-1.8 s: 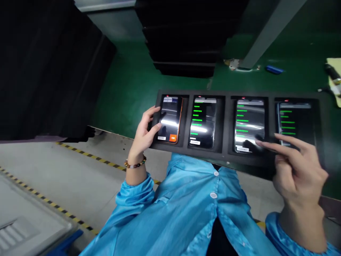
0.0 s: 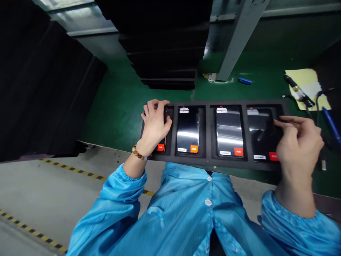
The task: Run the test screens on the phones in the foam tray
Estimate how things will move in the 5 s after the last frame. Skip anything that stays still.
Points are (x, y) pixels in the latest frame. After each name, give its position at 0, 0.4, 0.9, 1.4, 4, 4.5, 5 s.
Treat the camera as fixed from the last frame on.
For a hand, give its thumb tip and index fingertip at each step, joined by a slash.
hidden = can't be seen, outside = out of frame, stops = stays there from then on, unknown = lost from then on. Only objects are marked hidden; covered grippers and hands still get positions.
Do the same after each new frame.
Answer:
left hand: (168, 119)/(169, 103) (167, 121)/(168, 105) (182, 119)/(179, 101) (197, 119)/(201, 99) (149, 132)/(153, 127) (172, 132)/(178, 127) (178, 130)/(184, 121)

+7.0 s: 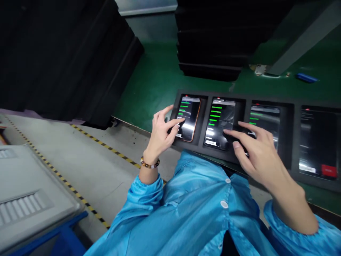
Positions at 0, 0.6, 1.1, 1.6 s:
left hand: (177, 124)/(184, 120) (173, 113)/(177, 103) (179, 116)/(178, 102) (179, 102)/(176, 101)
right hand: (236, 144)/(227, 132) (234, 142)/(224, 130) (262, 148)/(252, 131) outside

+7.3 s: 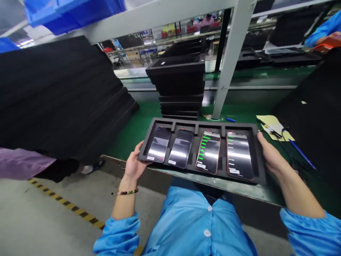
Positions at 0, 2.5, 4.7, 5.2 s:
black foam tray of four propped phones: (198, 149) (206, 150) stops
short black USB adapter cable: hidden hidden (294, 147) (287, 163)
left hand: (141, 151)/(144, 141) (153, 145)/(160, 146) (169, 155)/(166, 141) (166, 150)/(164, 140)

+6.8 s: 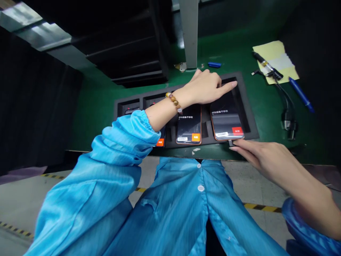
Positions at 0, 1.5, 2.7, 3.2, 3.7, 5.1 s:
short black USB adapter cable: (233, 144) (234, 152) stops
short black USB adapter cable: (286, 110) (213, 194) (197, 157) stops
short black USB adapter cable: (292, 107) (292, 107) (263, 88) (278, 70) hidden (163, 157)
left hand: (240, 85)/(214, 97) (193, 95)/(182, 106) (183, 90)/(170, 106) (148, 100)/(149, 108) (156, 105)/(152, 115) (153, 106)/(148, 120)
right hand: (233, 151)/(231, 146) (204, 183)/(200, 176) (246, 96)/(256, 95) (259, 74)/(271, 75) unknown

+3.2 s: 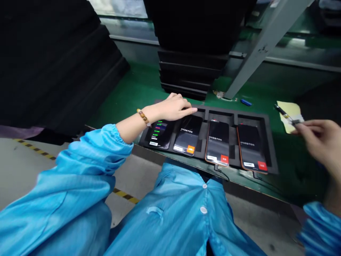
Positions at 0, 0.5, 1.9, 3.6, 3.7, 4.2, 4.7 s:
short black USB adapter cable: (264, 181) (264, 181) (264, 181) (264, 181) (264, 181) (264, 181) (259, 176)
short black USB adapter cable: (298, 124) hidden (187, 162) (188, 163) hidden hidden hidden
left hand: (197, 110)/(188, 116) (201, 116)/(188, 122) (200, 117)/(185, 125) unknown

